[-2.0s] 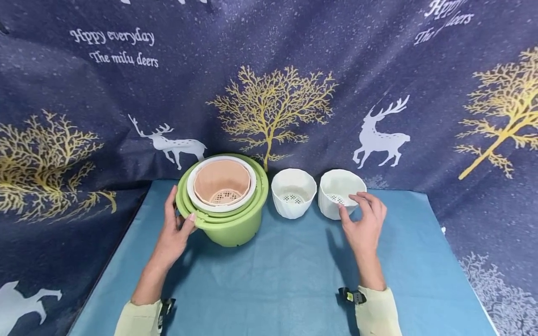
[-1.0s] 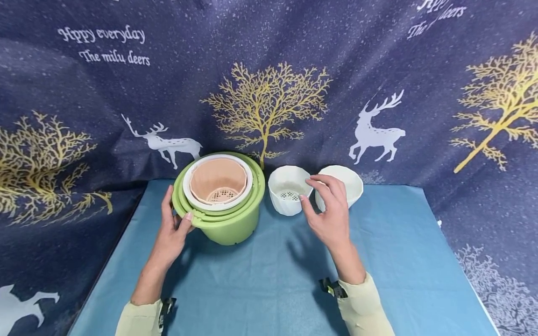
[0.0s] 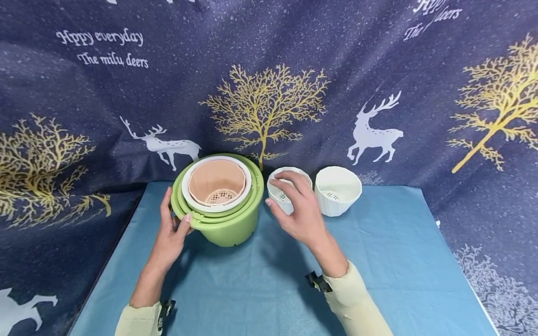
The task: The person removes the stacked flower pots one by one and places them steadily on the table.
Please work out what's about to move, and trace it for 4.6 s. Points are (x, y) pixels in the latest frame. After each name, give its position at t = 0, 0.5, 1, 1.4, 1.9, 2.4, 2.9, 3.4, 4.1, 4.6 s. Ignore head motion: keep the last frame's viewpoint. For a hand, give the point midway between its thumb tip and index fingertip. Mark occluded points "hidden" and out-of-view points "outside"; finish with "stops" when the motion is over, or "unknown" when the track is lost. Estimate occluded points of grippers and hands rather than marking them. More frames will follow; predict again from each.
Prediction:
right hand: (267, 192) (253, 195) (241, 198) (232, 202) (225, 206) (224, 209) (226, 210) (226, 208) (226, 202) (227, 196)

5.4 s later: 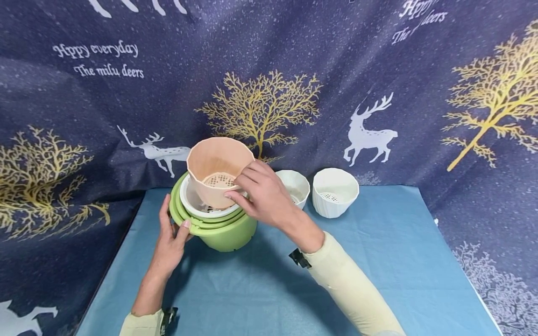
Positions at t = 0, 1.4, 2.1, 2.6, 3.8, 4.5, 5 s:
peach ribbed flower pot: (220, 171) (274, 162) (312, 162) (335, 159) (363, 159) (377, 160) (383, 162)
right hand: (228, 192) (279, 186) (316, 185) (337, 183) (361, 182) (370, 181) (377, 184)

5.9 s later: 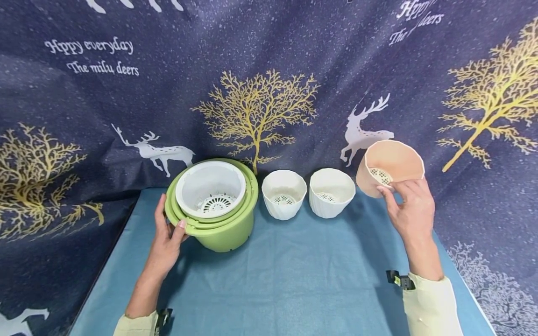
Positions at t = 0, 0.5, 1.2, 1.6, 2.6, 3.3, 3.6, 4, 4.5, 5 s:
peach ribbed flower pot: (391, 168) (390, 174) (383, 184) (380, 187) stops
right hand: (385, 188) (385, 192) (378, 199) (376, 200) (374, 200) (373, 195) (368, 191) (354, 187) (329, 184) (297, 187)

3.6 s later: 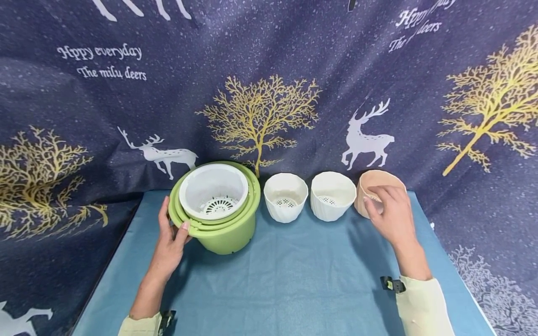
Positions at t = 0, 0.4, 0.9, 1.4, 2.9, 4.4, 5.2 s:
right hand: (369, 194) (355, 190) (331, 186) (299, 189) (234, 208) (222, 218) (223, 218)

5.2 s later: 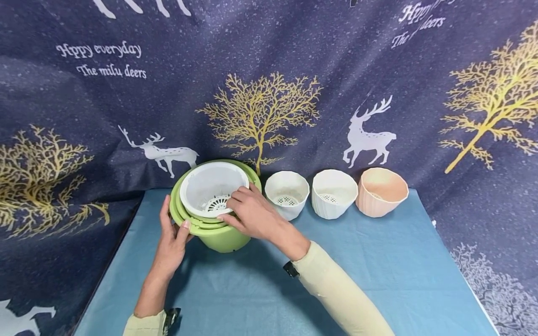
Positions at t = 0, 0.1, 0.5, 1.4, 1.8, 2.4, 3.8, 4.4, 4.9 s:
white round flower pot: (214, 190) (214, 191) (214, 189) (213, 184) (213, 180) (214, 176) (239, 170) (255, 179) (269, 191)
right hand: (224, 217) (224, 216) (223, 216) (222, 212) (222, 210) (223, 207) (248, 209) (265, 220) (279, 235)

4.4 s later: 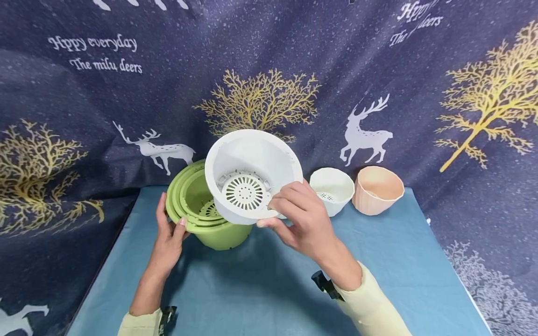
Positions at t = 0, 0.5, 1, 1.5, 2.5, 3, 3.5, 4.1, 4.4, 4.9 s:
white round flower pot: (253, 176) (266, 188) (284, 199) (294, 212) (292, 233) (288, 238) (285, 243) stops
right hand: (263, 218) (276, 233) (296, 246) (308, 260) (306, 273) (301, 274) (296, 278) (295, 275) stops

